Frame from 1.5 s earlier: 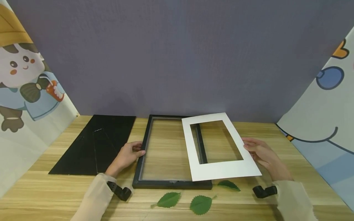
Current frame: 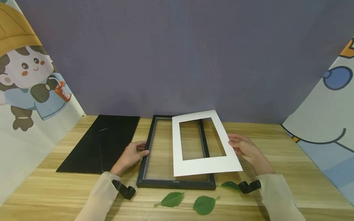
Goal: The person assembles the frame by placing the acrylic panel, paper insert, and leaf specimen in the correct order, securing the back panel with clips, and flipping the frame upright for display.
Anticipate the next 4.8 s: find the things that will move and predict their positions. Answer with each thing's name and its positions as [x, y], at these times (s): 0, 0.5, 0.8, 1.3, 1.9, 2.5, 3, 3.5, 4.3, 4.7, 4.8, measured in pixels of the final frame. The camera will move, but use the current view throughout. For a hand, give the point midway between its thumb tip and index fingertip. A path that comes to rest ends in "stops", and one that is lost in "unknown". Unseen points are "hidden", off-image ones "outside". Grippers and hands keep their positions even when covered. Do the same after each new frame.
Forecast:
white paper mat with rectangular window: [202, 139] [198, 138] [194, 137] [190, 138] [183, 138] [179, 139] [178, 141] [178, 143] stops
right hand: [228, 140] [225, 139] [222, 139] [217, 139] [210, 140] [206, 141] [205, 144] [205, 146] [204, 148] stops

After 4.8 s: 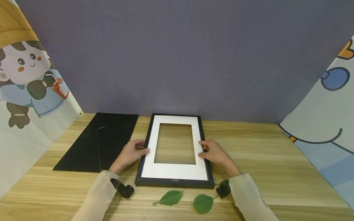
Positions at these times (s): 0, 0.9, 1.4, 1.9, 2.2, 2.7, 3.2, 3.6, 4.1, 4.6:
right hand: [201, 149] [198, 150] [196, 132] [188, 127] [186, 127] [170, 125] unknown

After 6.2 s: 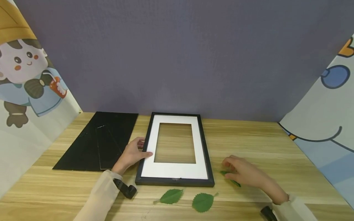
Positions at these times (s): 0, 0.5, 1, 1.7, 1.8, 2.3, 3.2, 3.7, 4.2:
black picture frame: [175, 147] [175, 147] [176, 147] [177, 148] [179, 148] [183, 148] [188, 148] stops
narrow green leaf: [232, 178] [227, 172] [231, 177] hidden hidden hidden [234, 163] [228, 162] [220, 160]
left hand: [149, 147] [149, 147] [149, 147] [150, 147] [150, 146] [153, 146] [157, 147] stops
right hand: [225, 174] [220, 174] [220, 176] [222, 174] [222, 171] [223, 164] [221, 152] [219, 150] [219, 146]

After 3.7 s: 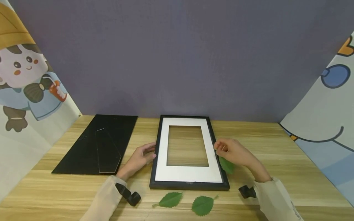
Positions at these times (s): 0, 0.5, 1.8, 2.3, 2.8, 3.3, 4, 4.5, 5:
narrow green leaf: [227, 165] [219, 162] [200, 155] [195, 155] [193, 158] [191, 159] stops
right hand: [218, 152] [217, 148] [213, 149] [209, 151] [207, 153] stops

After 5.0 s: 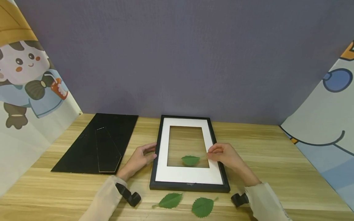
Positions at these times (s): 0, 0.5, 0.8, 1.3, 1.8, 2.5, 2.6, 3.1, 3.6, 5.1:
broad green leaf: [203, 207] [203, 207] [203, 207] [203, 207] [203, 207] [200, 208] [199, 209] [196, 210] stops
right hand: [210, 156] [214, 160] [218, 169] [220, 184] [222, 195] [219, 202] [219, 203] [216, 207] [215, 208] [214, 214]

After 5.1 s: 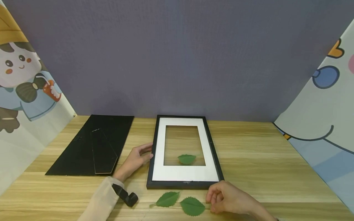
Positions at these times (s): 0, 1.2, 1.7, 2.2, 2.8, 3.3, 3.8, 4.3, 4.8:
broad green leaf: [192, 206] [194, 205] [196, 202] [195, 190] [195, 177] [195, 169] [194, 160] [192, 152] [191, 147]
right hand: [211, 210] [213, 211] [214, 206] [213, 195] [213, 182] [212, 175] [209, 165] [206, 158] [205, 154]

